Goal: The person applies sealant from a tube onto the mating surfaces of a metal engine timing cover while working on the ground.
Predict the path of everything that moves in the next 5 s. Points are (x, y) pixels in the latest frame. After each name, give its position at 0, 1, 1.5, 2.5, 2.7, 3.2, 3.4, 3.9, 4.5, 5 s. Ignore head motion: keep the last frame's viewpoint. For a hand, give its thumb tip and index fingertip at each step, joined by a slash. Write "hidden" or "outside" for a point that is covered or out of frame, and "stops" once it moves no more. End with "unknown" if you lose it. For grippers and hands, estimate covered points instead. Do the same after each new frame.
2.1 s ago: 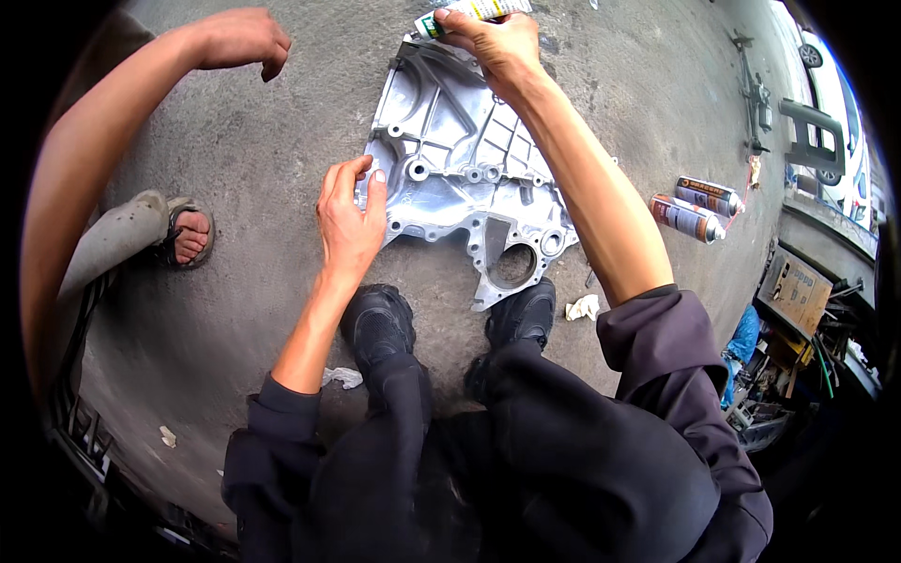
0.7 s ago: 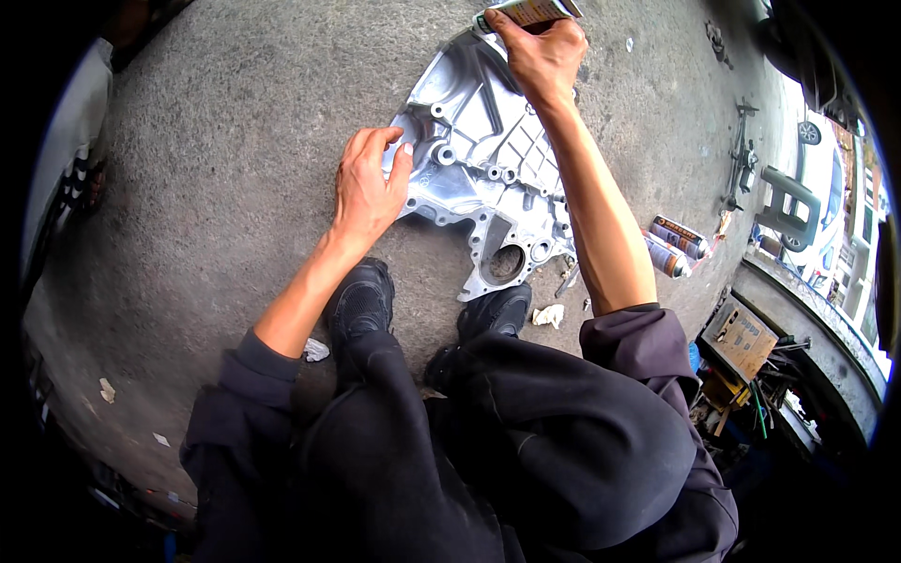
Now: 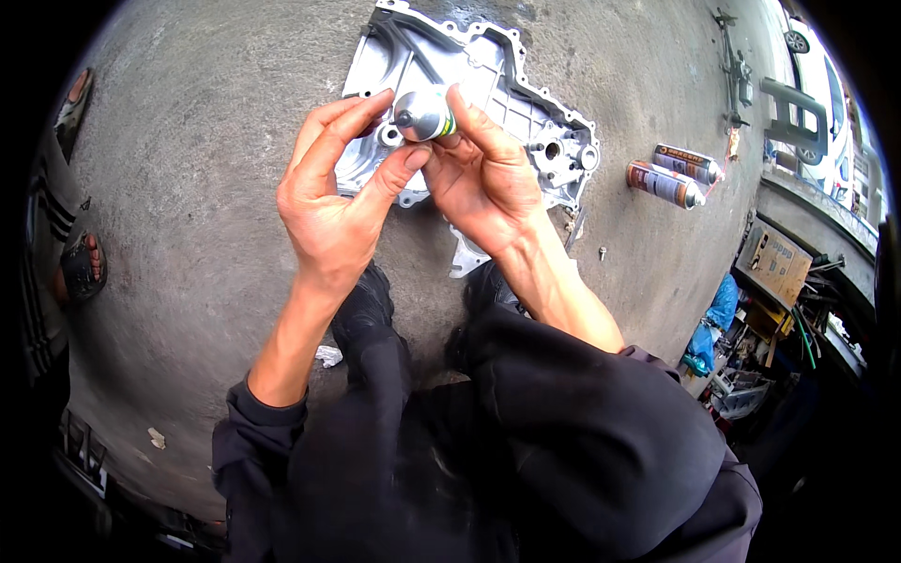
green and white sealant tube: (427, 117) (461, 205) (501, 221) (509, 236) (509, 244) (510, 249) (510, 257) (505, 264) (520, 253) (530, 204)
crumpled off-white tissue: (561, 272) (561, 272) (558, 277) (571, 230) (558, 252) (533, 255) (533, 273) (533, 290) (534, 236) (623, 298)
left hand: (423, 154)/(390, 98) (478, 170)/(468, 158) (518, 219)/(508, 209) (516, 247)/(524, 222) (514, 248)/(527, 227) (505, 251)/(524, 233) (511, 263)/(523, 247) (508, 278)/(518, 260) (517, 258)/(539, 236) (536, 213)/(529, 175)
right hand: (467, 90)/(427, 96) (567, 257)/(579, 248) (572, 265)/(575, 264) (588, 232)/(585, 204) (586, 245)/(575, 214) (553, 262)/(549, 237) (556, 272)/(555, 248) (563, 279)/(557, 264) (561, 244)/(559, 221) (587, 264)/(594, 227)

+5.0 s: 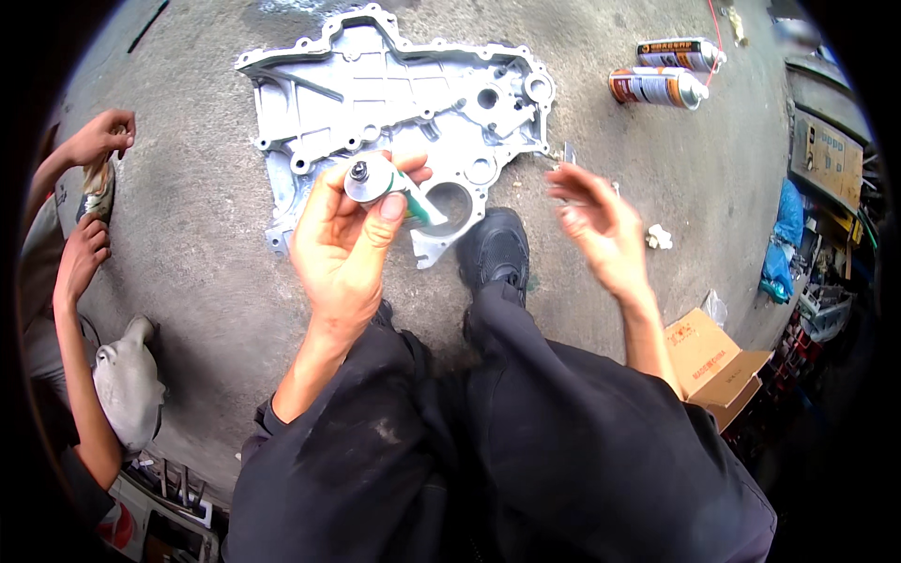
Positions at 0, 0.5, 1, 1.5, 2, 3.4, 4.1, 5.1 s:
silver metal engine timing cover: (394, 127) (394, 127) (394, 127) (389, 130) (390, 127) hidden (374, 133) hidden
green and white sealant tube: (394, 190) (302, 115) (286, 26) (277, 4) (273, 6) (277, 15) (278, 20) (311, 8)
left hand: (400, 199)/(386, 158) (280, 127)/(282, 124) (274, 172)/(250, 158) (305, 206)/(283, 192) (300, 211)/(278, 198) unknown
right hand: (560, 217)/(564, 169) (346, 110)/(327, 96) (264, 32)/(274, 25) (253, 32)/(270, 15) (252, 31)/(268, 20) (257, 43)/(268, 30) (255, 44)/(270, 32) (287, 29)/(302, 15)

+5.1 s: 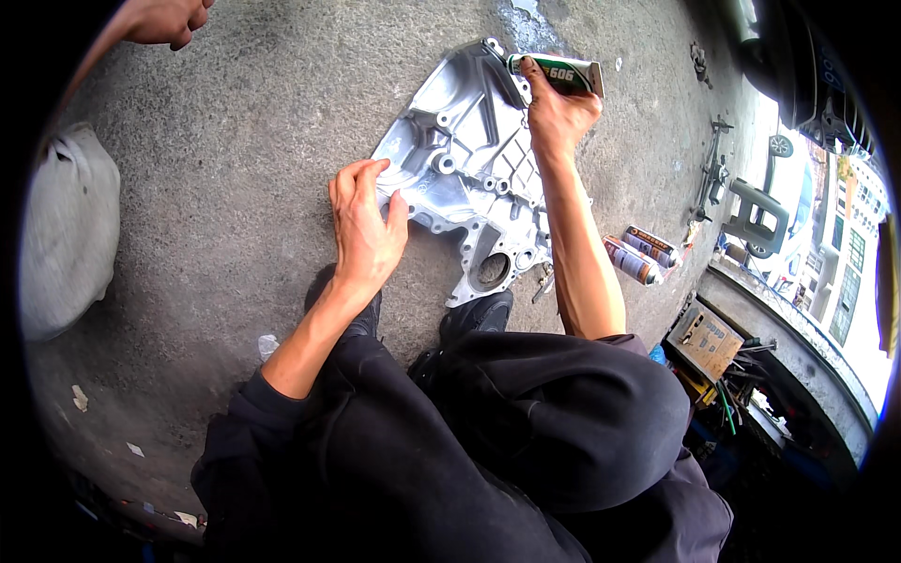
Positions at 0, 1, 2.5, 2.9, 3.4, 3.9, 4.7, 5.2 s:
silver metal engine timing cover: hidden hidden hidden hidden (482, 179) (475, 176) (443, 133) (426, 132)
green and white sealant tube: (555, 73) (562, 91) (571, 110) (574, 116) (610, 128) (630, 186) (635, 128) (579, 64)
right hand: (527, 62)/(539, 65) (536, 76)/(549, 77) (547, 96)/(561, 95) (552, 101)/(565, 100) (590, 106)/(601, 115) (630, 177)/(628, 174) (627, 119)/(621, 109) (549, 56)/(560, 54)

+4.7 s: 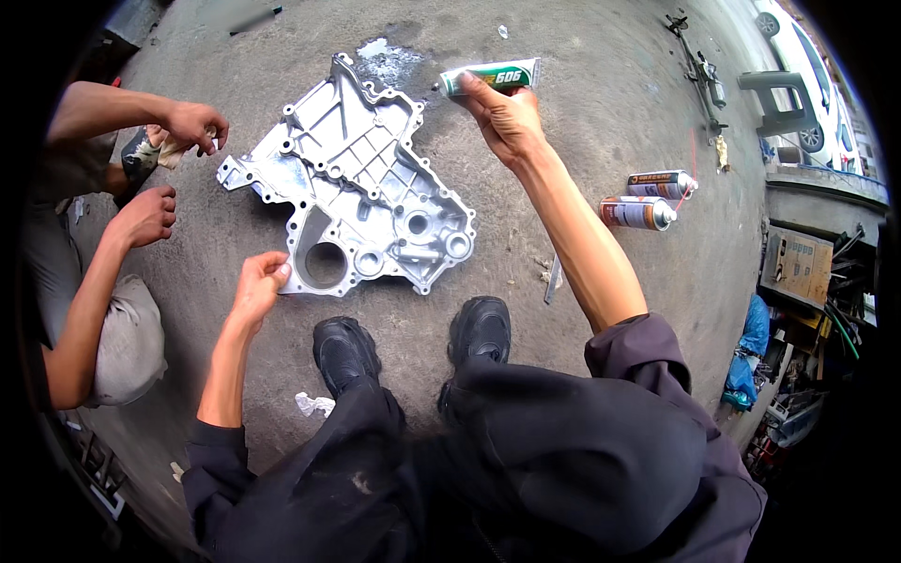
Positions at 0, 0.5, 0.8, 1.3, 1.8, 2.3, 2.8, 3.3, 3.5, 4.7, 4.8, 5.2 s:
green and white sealant tube: (491, 77) (415, 67) (395, 77) (400, 81) (412, 80) (421, 79) (428, 79) (433, 78) (437, 79) (445, 99) stops
left hand: (289, 268)/(296, 264) (277, 262)/(281, 253) stops
right hand: (468, 77)/(469, 72) (388, 80)/(396, 72) (372, 88)/(379, 74) (378, 87)/(387, 79) (383, 86)/(392, 78) (392, 87)/(403, 78) (399, 87)/(410, 79) (409, 88)/(422, 81) (410, 89)/(424, 82) (420, 108)/(435, 106) (419, 109)/(434, 108) (414, 115)/(431, 109)

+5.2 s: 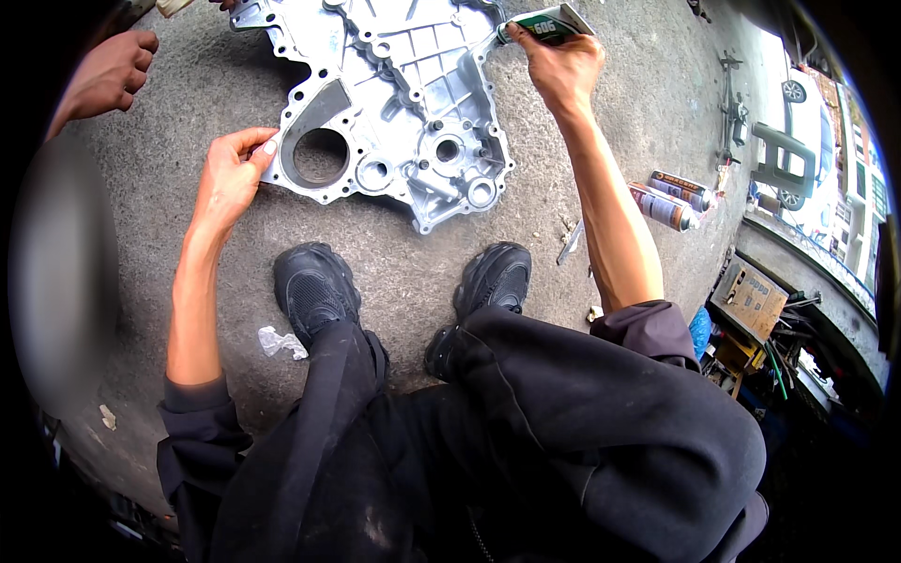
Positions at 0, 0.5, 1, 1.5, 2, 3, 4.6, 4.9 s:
green and white sealant tube: (545, 27) (532, 34) (532, 41) (529, 47) (526, 52) (531, 75) (539, 115) (541, 122)
right hand: (510, 28)/(526, 31) (497, 36)/(514, 39) (494, 44)/(508, 45) (495, 47)/(506, 52) (489, 53)/(502, 55) (498, 72)/(512, 91) (508, 105)/(517, 116) (511, 113)/(521, 119)

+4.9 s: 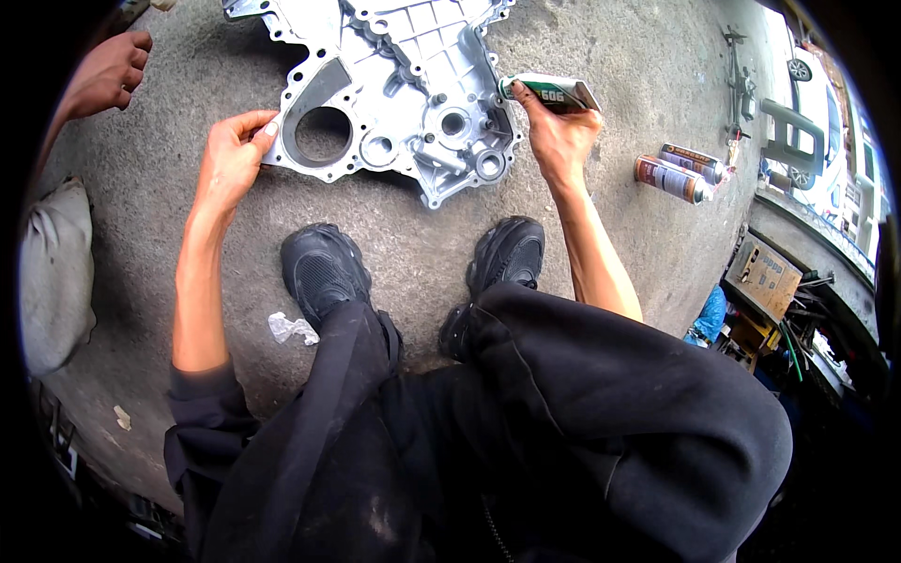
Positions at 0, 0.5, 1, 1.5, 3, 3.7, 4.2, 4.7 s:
green and white sealant tube: (550, 93) (550, 99) (547, 109) (553, 113) (560, 141) (556, 158) (552, 165) (552, 174)
right hand: (519, 84)/(530, 90) (518, 92)/(529, 97) (515, 100)/(525, 102) (523, 103)/(533, 102) (533, 131)/(547, 123) (530, 147)/(542, 140) (526, 157)/(539, 146) (525, 165)/(540, 155)

